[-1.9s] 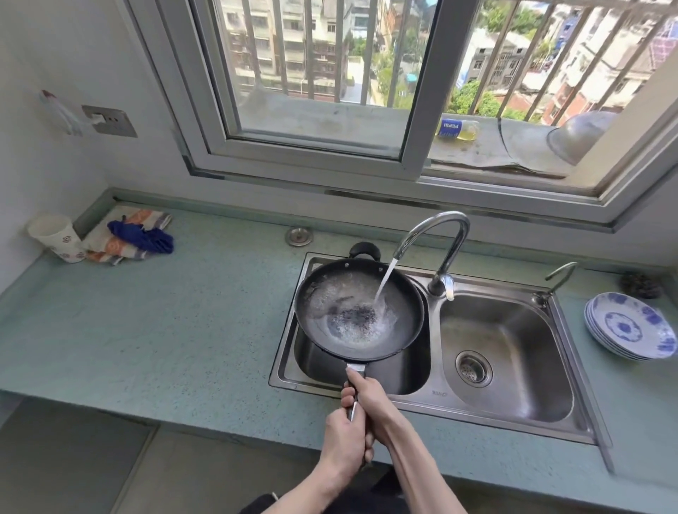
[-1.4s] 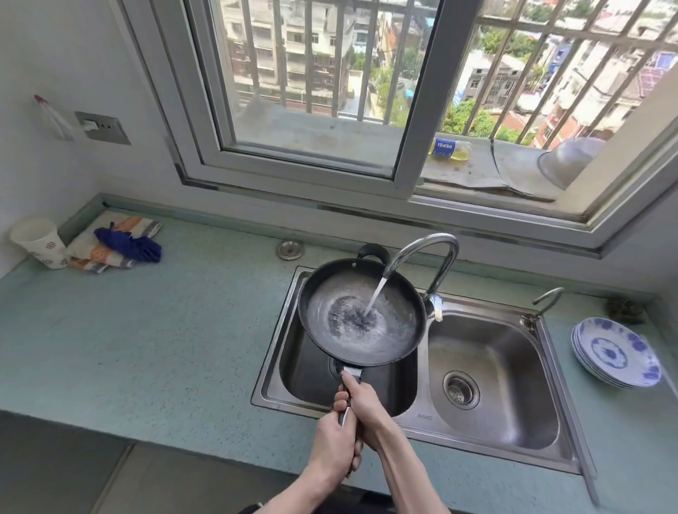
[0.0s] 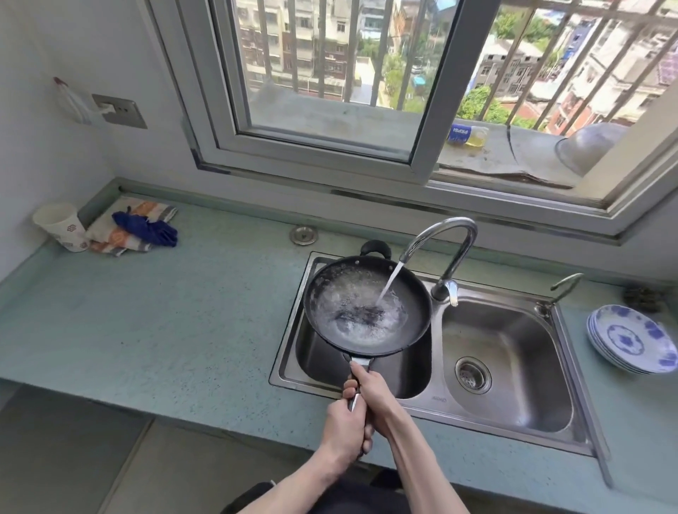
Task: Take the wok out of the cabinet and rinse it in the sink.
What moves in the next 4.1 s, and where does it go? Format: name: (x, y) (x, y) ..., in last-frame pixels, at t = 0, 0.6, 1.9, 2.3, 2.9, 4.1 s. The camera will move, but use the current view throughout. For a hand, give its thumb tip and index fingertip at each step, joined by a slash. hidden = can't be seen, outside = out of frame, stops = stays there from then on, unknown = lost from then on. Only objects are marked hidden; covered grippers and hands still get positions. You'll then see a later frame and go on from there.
black wok with long handle: (368, 306) (374, 301) (357, 311) (352, 308) (360, 303) (371, 321)
left hand: (361, 396)/(363, 427) (365, 384)/(366, 415) (339, 409)/(340, 425) (330, 406)/(322, 408) (324, 452)/(323, 436) (357, 411)/(358, 442)
right hand: (350, 365)/(355, 377) (353, 356)/(359, 368) (313, 372)/(331, 380) (312, 369)/(330, 384) (310, 372)/(335, 382) (344, 383)/(348, 397)

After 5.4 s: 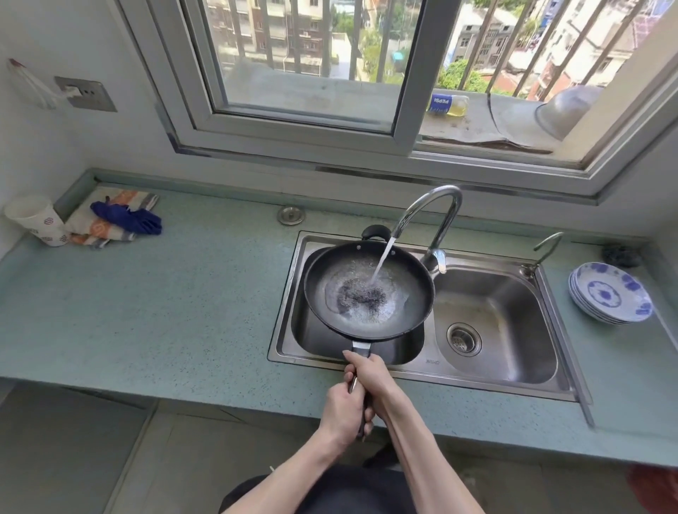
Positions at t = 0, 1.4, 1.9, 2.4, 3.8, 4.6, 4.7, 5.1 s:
black wok with long handle: (369, 291) (369, 283) (379, 294) (367, 289) (356, 280) (352, 282) (351, 286) (365, 299)
left hand: (362, 376)/(364, 410) (360, 378)/(367, 406) (368, 378)/(372, 408) (357, 380)/(362, 411) (339, 373)/(331, 382) (335, 369)/(326, 375) (337, 374)/(333, 376) (354, 387)/(358, 413)
right hand: (344, 356)/(351, 370) (345, 362)/(357, 361) (353, 366)/(358, 369) (343, 366)/(347, 372) (317, 347)/(332, 352) (315, 349)/(337, 353) (317, 352)/(337, 355) (337, 361)/(343, 375)

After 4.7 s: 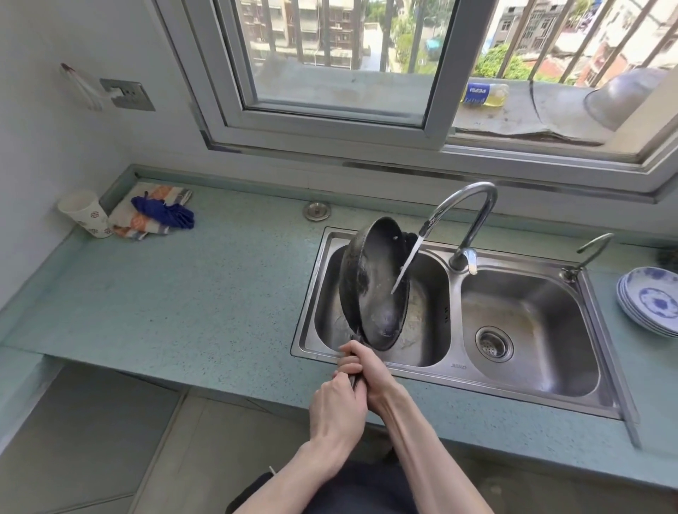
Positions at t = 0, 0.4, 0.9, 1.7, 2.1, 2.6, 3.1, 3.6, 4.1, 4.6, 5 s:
black wok with long handle: (375, 284) (389, 298) (402, 298) (409, 300) (416, 297) (403, 301) (400, 296) (392, 286) (388, 275) (393, 278) (397, 277)
left hand: (358, 373)/(354, 374) (375, 387)/(378, 414) (391, 389)/(382, 402) (380, 419)/(375, 411) (392, 423)/(385, 419) (383, 435)/(379, 431) (376, 429)/(379, 427) (385, 418)/(388, 419) (394, 395)/(394, 401) (402, 386)/(404, 409) (402, 384)/(401, 405)
right hand: (339, 350)/(359, 354) (359, 360)/(364, 374) (376, 359)/(373, 373) (373, 368)/(371, 379) (382, 366)/(380, 376) (374, 373)/(379, 383) (373, 370)/(382, 375) (372, 365)/(383, 368) (373, 350)/(385, 352) (374, 350)/(384, 360) (382, 339)/(387, 356)

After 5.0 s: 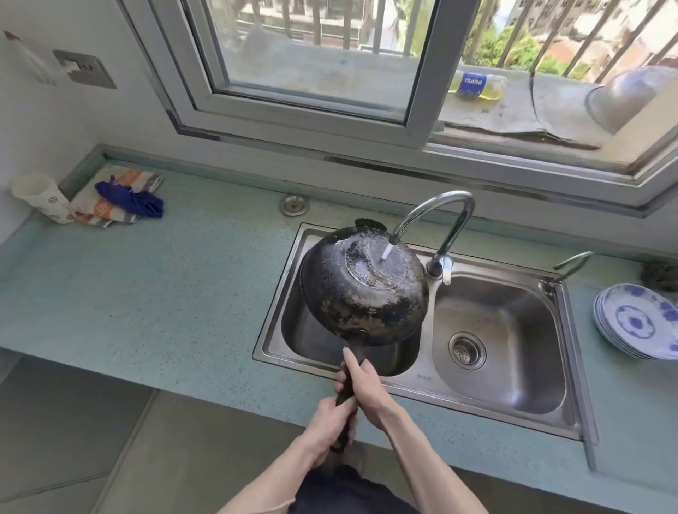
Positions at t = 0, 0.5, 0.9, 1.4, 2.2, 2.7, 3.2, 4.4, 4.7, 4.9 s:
black wok with long handle: (364, 286) (372, 278) (371, 267) (371, 275) (374, 276) stops
left hand: (359, 398)/(355, 420) (368, 382)/(369, 404) (371, 363)/(374, 387) (369, 377)/(370, 400) (370, 377)/(370, 401) (372, 386)/(371, 407) (368, 385)/(370, 406) (362, 397)/(368, 412) stops
right hand: (343, 351)/(347, 368) (350, 342)/(357, 358) (353, 329)/(358, 342) (351, 340)/(358, 352) (352, 345)/(353, 358) (351, 350)/(353, 373) (351, 349)/(354, 372) (349, 352)/(354, 368) (349, 352)/(353, 370) (347, 351)/(352, 373)

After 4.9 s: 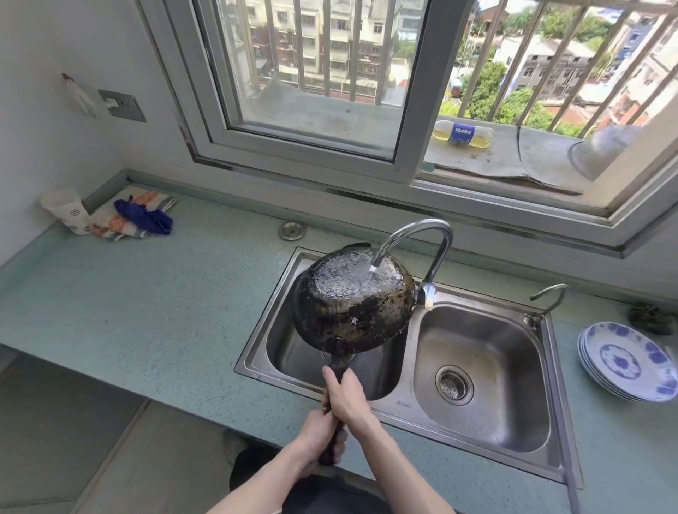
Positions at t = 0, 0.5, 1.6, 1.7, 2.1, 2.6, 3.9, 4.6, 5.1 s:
left hand: (337, 416)/(339, 430) (342, 395)/(342, 413) (346, 390)/(345, 409) (343, 394)/(343, 417) (337, 406)/(338, 420) (340, 389)/(336, 408) (336, 394)/(332, 414) (324, 398)/(321, 415) (325, 395)/(324, 419)
right hand: (325, 367)/(330, 392) (326, 355)/(332, 375) (329, 356)/(339, 372) (327, 361)/(336, 377) (323, 362)/(332, 378) (323, 356)/(331, 370) (317, 360)/(324, 374) (308, 362)/(314, 376) (310, 362)/(314, 382)

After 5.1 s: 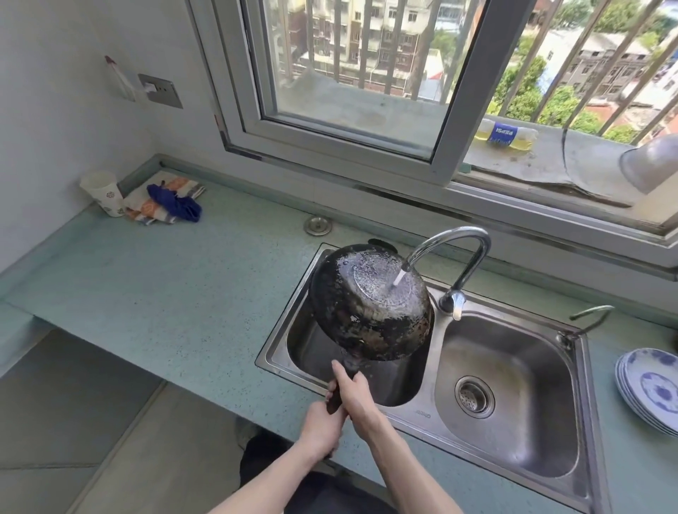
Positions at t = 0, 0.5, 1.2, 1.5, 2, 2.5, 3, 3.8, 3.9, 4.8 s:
black wok with long handle: (371, 302) (374, 302) (370, 300) (370, 296) (377, 287) (390, 286) (390, 293) (384, 307) (382, 311) (373, 316)
left hand: (345, 399)/(344, 423) (346, 398)/(339, 418) (342, 414)/(342, 427) (344, 406)/(342, 422) (359, 394)/(358, 410) (391, 390)/(393, 408) (383, 403)/(385, 419) (365, 417)/(364, 435) (362, 420)/(360, 442) (345, 427)/(338, 448)
right hand: (332, 364)/(334, 384) (333, 364)/(339, 379) (331, 366)/(337, 381) (331, 360)/(337, 374) (344, 353)/(352, 364) (372, 346)/(375, 359) (370, 356)/(374, 370) (350, 379)/(357, 389) (344, 384)/(351, 396) (327, 383)/(340, 395)

